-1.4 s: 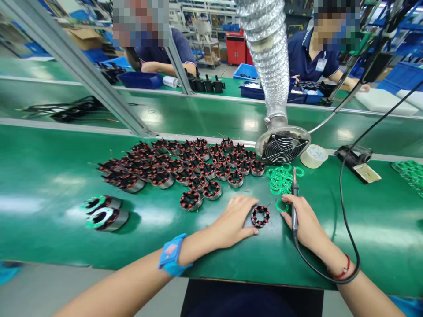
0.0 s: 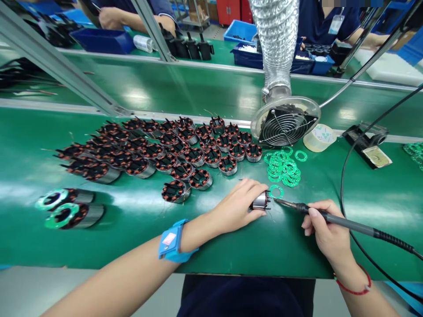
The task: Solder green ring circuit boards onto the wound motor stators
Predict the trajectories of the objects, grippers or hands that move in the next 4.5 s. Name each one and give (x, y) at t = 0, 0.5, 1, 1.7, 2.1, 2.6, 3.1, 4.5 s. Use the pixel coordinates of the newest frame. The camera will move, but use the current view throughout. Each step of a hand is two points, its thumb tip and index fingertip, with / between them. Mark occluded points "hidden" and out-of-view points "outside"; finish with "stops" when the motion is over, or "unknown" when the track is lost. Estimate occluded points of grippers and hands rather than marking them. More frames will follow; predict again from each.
soldering iron: (329, 217) (322, 219) (309, 213) (293, 222) (294, 221) (295, 209) (285, 210) (285, 209)
wound motor stator: (260, 201) (261, 201) (265, 205) (269, 210) (267, 212) (269, 204) (270, 199) (266, 198)
green ring circuit board: (276, 192) (276, 192) (284, 194) (279, 212) (275, 211) (280, 198) (272, 197) (267, 196)
left hand: (264, 212)/(269, 193) (263, 212)/(269, 193) (269, 223)/(270, 196) (255, 215)/(258, 220) (254, 230)/(253, 234) (255, 209)/(261, 210) (259, 204)/(269, 191) (253, 202)/(251, 206)
right hand: (308, 207)/(309, 209) (304, 209)/(303, 193) (286, 197)/(290, 185) (271, 221)/(279, 199) (270, 218)/(281, 199) (276, 204)/(281, 183) (268, 204)/(274, 186) (270, 204)/(266, 186)

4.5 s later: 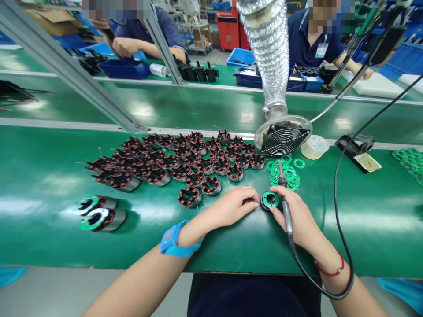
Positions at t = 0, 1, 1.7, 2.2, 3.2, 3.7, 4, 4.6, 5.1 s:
soldering iron: (286, 210) (281, 218) (310, 223) (285, 215) (297, 218) (308, 225) (296, 217) (286, 215) (285, 220)
left hand: (258, 205)/(256, 208) (267, 200)/(259, 203) (260, 197)/(257, 200) (261, 198)/(259, 198) (259, 195)/(257, 199) (259, 193)/(257, 198) (259, 194)/(257, 198) (263, 201)/(261, 202) (265, 198)/(261, 201)
right hand: (273, 206)/(269, 189) (270, 209)/(263, 194) (293, 218)/(288, 211) (270, 209)/(266, 190) (281, 208)/(278, 192) (290, 219)/(285, 212) (280, 206)/(278, 188) (268, 209)/(272, 188) (273, 209)/(265, 193)

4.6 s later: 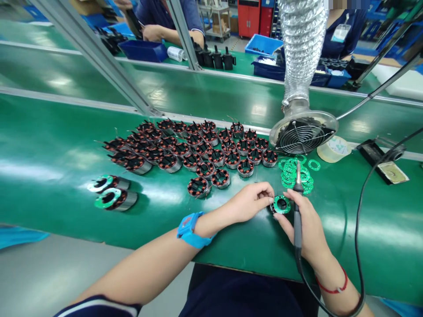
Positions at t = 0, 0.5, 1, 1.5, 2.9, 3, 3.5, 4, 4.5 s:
soldering iron: (297, 220) (297, 227) (328, 236) (327, 234) (296, 228) stops
wound motor stator: (280, 206) (279, 207) (279, 208) (279, 207) (289, 213) (289, 210) (292, 212) stops
green ring circuit board: (282, 204) (281, 206) (281, 205) (281, 204) (291, 213) (291, 209) (293, 211) stops
left hand: (273, 202)/(271, 202) (276, 199)/(271, 202) (270, 196)/(269, 200) (267, 196)/(268, 201) (281, 217)/(289, 202) (278, 215)/(289, 197) (272, 202)/(282, 202) (271, 203)/(277, 201) (272, 200)/(275, 202)
right hand: (278, 211)/(285, 190) (284, 212)/(278, 195) (311, 229)/(304, 216) (305, 225)/(302, 216) (282, 214)/(289, 197) (282, 212)/(287, 196) (284, 213)/(289, 198) (281, 214)/(287, 198) (280, 214)/(286, 199)

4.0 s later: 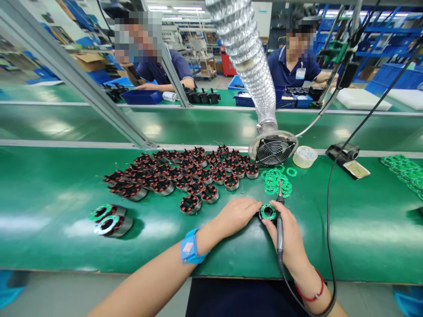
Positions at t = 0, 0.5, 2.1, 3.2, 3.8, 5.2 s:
soldering iron: (280, 226) (279, 227) hidden (280, 209) (279, 201) (296, 228)
wound motor stator: (267, 214) (267, 214) (112, 210) (119, 209) stops
green ring circuit board: (268, 211) (268, 212) (105, 203) (113, 206) stops
wound motor stator: (190, 204) (190, 204) (190, 204) (190, 204) (252, 206) (251, 208)
left hand: (256, 210)/(262, 209) (256, 207)/(260, 209) (127, 214)/(124, 196) (236, 230)/(233, 208) (254, 216)/(260, 201) (252, 218)/(258, 203)

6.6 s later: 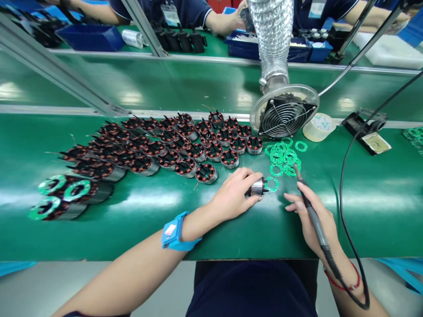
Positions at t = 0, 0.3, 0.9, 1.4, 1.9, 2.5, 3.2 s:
soldering iron: (313, 214) (298, 208) (295, 208) (294, 197) (295, 208) (306, 210) (287, 196)
wound motor stator: (256, 187) (255, 186) (272, 199) (278, 193) (279, 193) (279, 196) (272, 191)
green ring circuit board: (271, 184) (275, 189) (276, 204) (281, 193) (281, 194) (285, 198) (274, 191)
left hand: (259, 196)/(263, 179) (264, 199)/(260, 180) (269, 201)/(273, 192) (268, 200)/(278, 186) (275, 202)/(285, 186) (281, 201)/(289, 191) (262, 189)/(261, 191)
right hand: (294, 202)/(293, 185) (281, 197)/(282, 185) (271, 206)/(280, 185) (279, 192)/(282, 173) (281, 201)/(283, 181) (289, 200)/(293, 185) (269, 193)/(273, 172)

